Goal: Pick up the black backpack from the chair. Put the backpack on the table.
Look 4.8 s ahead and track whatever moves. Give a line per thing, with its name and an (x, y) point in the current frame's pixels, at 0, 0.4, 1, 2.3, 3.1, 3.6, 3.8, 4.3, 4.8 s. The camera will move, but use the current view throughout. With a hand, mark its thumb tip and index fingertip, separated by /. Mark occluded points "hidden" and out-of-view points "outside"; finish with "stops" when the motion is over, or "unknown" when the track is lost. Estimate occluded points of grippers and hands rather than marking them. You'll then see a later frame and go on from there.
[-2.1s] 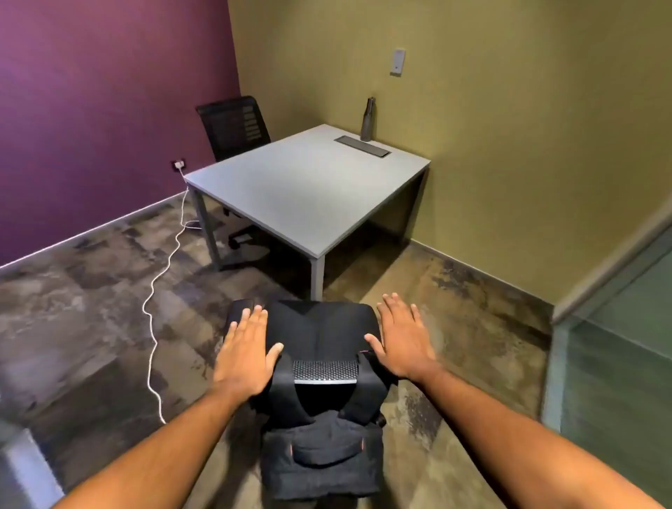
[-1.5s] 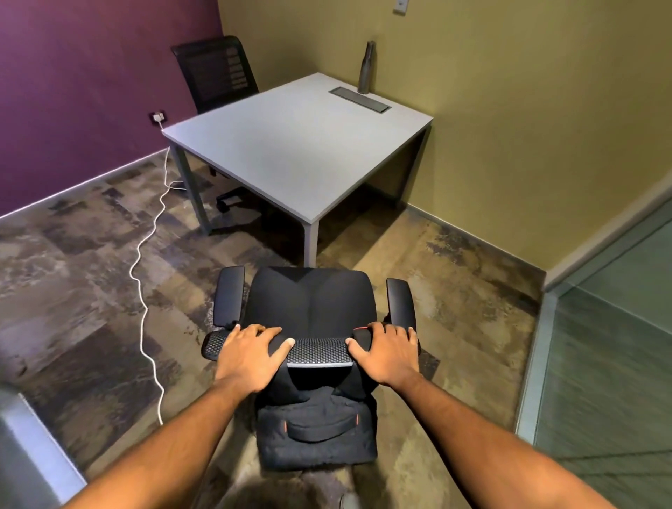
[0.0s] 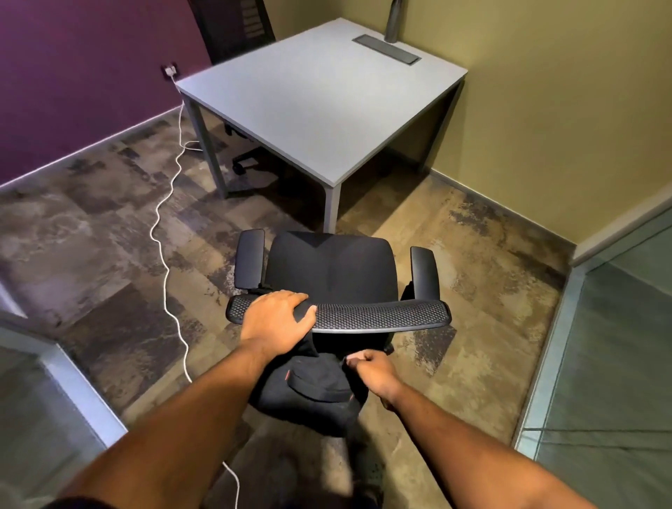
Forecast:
black Lenovo backpack: (310, 388) (316, 391) (327, 410) (358, 438) (529, 431) (605, 376) (602, 327) (605, 214) (616, 149)
left hand: (314, 307)/(304, 297) (312, 307)/(302, 299) (246, 300)/(239, 284) (348, 407)/(351, 391) (495, 372)/(508, 357) (573, 305)/(576, 304) (576, 268)/(578, 263) (589, 174)/(591, 170) (581, 119)/(582, 115)
right hand: (348, 368)/(348, 371) (312, 394)/(329, 394) (300, 371)/(326, 379) (355, 409)/(364, 411) (554, 417)/(562, 378) (649, 346)/(644, 329) (647, 301)/(642, 291) (632, 200)/(632, 188) (620, 128)/(617, 122)

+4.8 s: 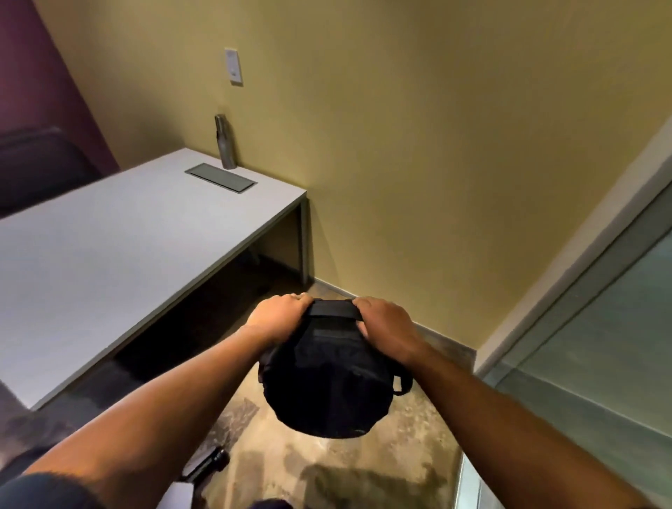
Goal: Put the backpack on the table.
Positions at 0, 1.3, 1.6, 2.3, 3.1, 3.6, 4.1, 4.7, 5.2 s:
black Lenovo backpack: (329, 372) (275, 172) (266, 150) (248, 139) (258, 148) (256, 141) (261, 150) (268, 150) (266, 146)
left hand: (302, 312)/(310, 302) (248, 105)/(248, 101) (243, 85)/(244, 84) (234, 78)/(238, 77) (248, 100)/(256, 90) (222, 95)/(224, 100) (233, 148)/(238, 172) (242, 147)/(245, 169) (245, 138)/(235, 144)
right hand: (355, 320)/(355, 307) (287, 105)/(287, 101) (278, 89)/(280, 89) (262, 87)/(264, 87) (270, 101)/(268, 96) (247, 99)/(255, 88) (251, 110)/(254, 95) (264, 106)/(257, 96) (259, 109)/(257, 94)

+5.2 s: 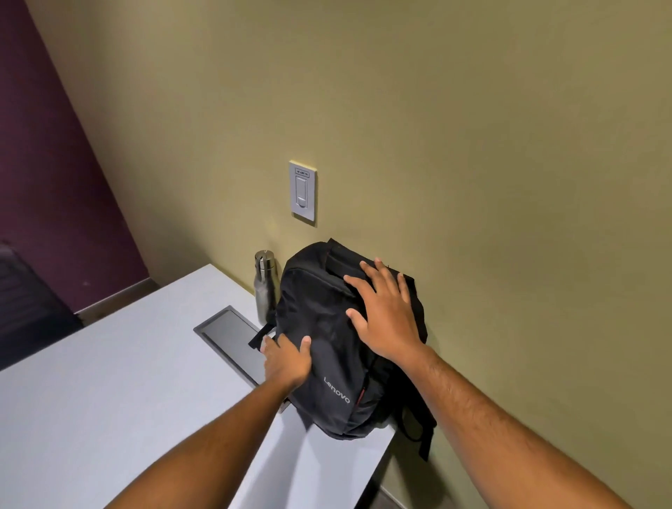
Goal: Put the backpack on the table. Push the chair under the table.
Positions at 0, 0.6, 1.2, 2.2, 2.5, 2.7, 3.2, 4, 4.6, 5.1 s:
left hand: (306, 337)/(284, 337) (304, 393)/(282, 348) outside/(291, 506) unknown
right hand: (350, 308)/(349, 274) (338, 389)/(345, 336) outside/(401, 449) unknown

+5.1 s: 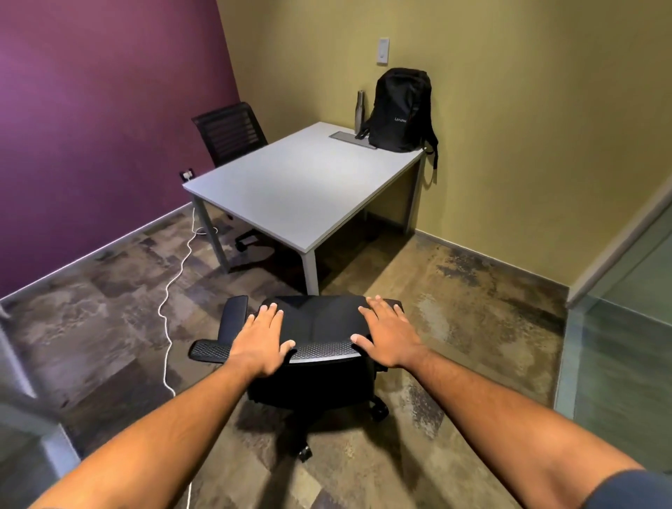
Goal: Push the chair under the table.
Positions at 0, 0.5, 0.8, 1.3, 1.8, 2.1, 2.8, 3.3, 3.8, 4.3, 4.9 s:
black office chair with mesh back and armrests: (313, 346) (287, 345) (292, 349) (309, 380) (308, 416) (304, 422) (342, 404) (396, 371) (460, 337) (482, 300) (474, 240)
left hand: (292, 338)/(278, 306) (257, 364)/(248, 334) (268, 368)/(253, 347) (285, 404)/(264, 380) (275, 448)/(264, 403) (274, 446)/(269, 402) (305, 415)/(310, 375) (367, 386)/(356, 351) (444, 356)/(410, 335) (484, 317)/(441, 311) (489, 256)/(452, 261)
right hand: (353, 333)/(362, 303) (313, 361)/(333, 333) (312, 364)/(335, 346) (333, 403)/(355, 379) (329, 454)/(363, 427) (324, 466)/(363, 441) (346, 449)/(389, 443) (410, 408)/(443, 395) (484, 365)/(504, 351) (517, 319)/(525, 308) (510, 255)/(507, 244)

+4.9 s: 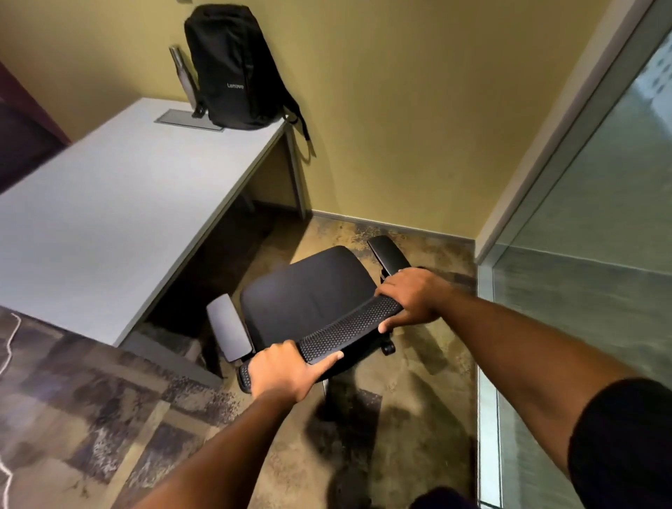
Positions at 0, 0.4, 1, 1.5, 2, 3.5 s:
black office chair with mesh back and armrests: (323, 315) (317, 258) (297, 206) (265, 177) (246, 166) (238, 162)
left hand: (340, 354)/(293, 365) (335, 280)/(296, 299) (317, 212)/(288, 239) (281, 174)/(259, 204) (253, 165)/(231, 191) (229, 149)/(215, 180)
right hand: (376, 328)/(377, 293) (361, 258)/(354, 236) (331, 196)/(318, 186) (289, 162)/(280, 154) (261, 152)/(257, 148) (239, 141)/(240, 147)

